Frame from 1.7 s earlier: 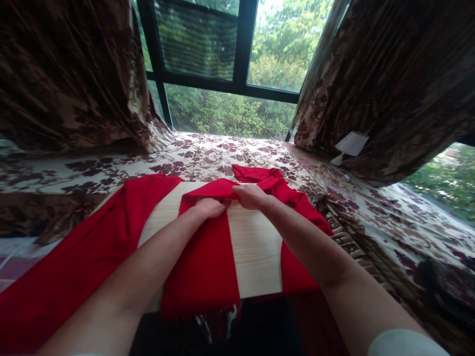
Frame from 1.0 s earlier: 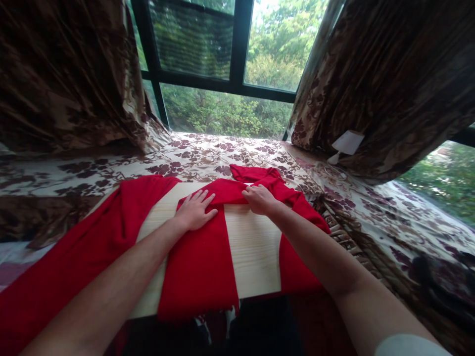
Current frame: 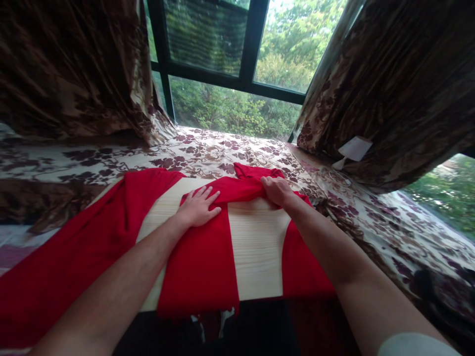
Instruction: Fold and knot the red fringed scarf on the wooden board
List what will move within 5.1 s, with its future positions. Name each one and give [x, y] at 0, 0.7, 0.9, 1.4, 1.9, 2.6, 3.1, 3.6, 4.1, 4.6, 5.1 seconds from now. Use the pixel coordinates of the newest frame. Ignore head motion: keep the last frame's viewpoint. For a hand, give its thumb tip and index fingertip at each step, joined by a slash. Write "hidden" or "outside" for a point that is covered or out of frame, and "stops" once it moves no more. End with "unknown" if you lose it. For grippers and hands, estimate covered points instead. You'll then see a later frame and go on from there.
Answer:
red fringed scarf: [234, 190] [234, 189] [235, 188] [236, 192] [236, 188] [240, 193] [241, 190] [243, 195] [244, 196] [240, 195] [241, 194]
right hand: [265, 188]/[264, 185] [271, 192]/[272, 187] [273, 187]/[271, 184] [273, 197]/[270, 190] [284, 179]/[284, 178] [289, 202]/[289, 183] [307, 199]/[312, 195] [310, 203]/[308, 194] [287, 192]/[293, 198] [286, 203]/[275, 191] [292, 190]/[292, 191]

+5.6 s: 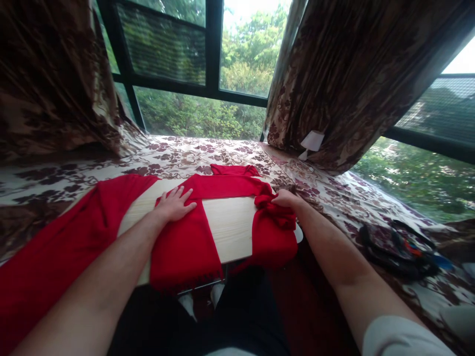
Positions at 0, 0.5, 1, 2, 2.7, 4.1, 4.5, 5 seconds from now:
right hand: [273, 204]/[277, 205] [280, 194]/[281, 194] [260, 195]/[256, 196] [232, 201]/[244, 188] [243, 183]/[240, 179] [223, 203]/[229, 203] [231, 202]/[234, 201] [277, 188]/[277, 189]

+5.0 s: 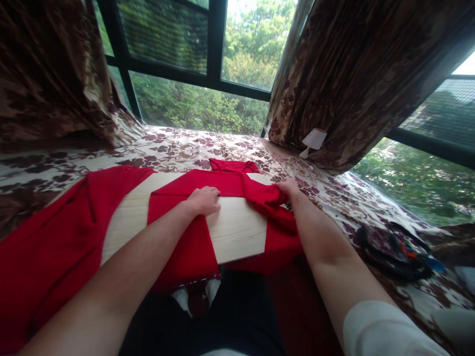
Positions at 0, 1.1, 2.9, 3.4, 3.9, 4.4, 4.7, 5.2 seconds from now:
red fringed scarf: [226, 185] hidden [208, 183] [208, 183] [208, 183] [208, 184] [211, 188] [193, 200]

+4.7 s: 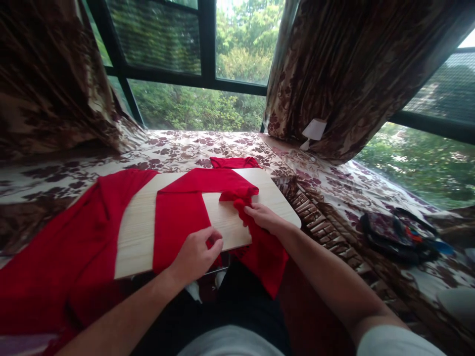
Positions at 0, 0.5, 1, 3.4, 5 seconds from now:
red fringed scarf: [209, 183] [194, 195] [195, 200] [215, 217] [209, 219]
left hand: [222, 240]/[221, 243] [174, 261]/[166, 244] [176, 234]/[178, 237] [175, 241]/[176, 226] [184, 229]/[181, 209]
right hand: [241, 207]/[242, 216] [222, 218]/[219, 208] [223, 215]/[225, 210] unknown

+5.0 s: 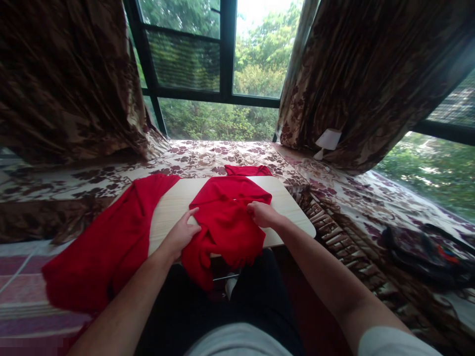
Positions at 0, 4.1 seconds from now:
left hand: [205, 228]/[202, 211] [223, 198]/[225, 201]
right hand: [253, 216]/[249, 216] [240, 228]/[244, 227]

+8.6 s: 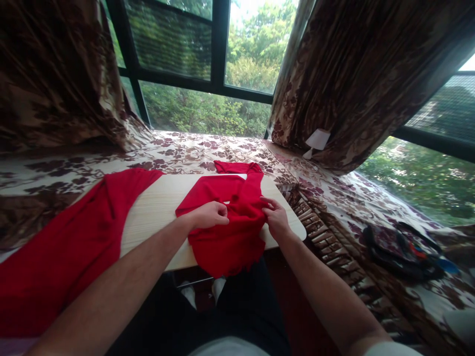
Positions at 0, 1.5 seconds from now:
left hand: [228, 222]/[222, 221] [224, 214]/[217, 203]
right hand: [262, 209]/[261, 197] [242, 196]/[240, 193]

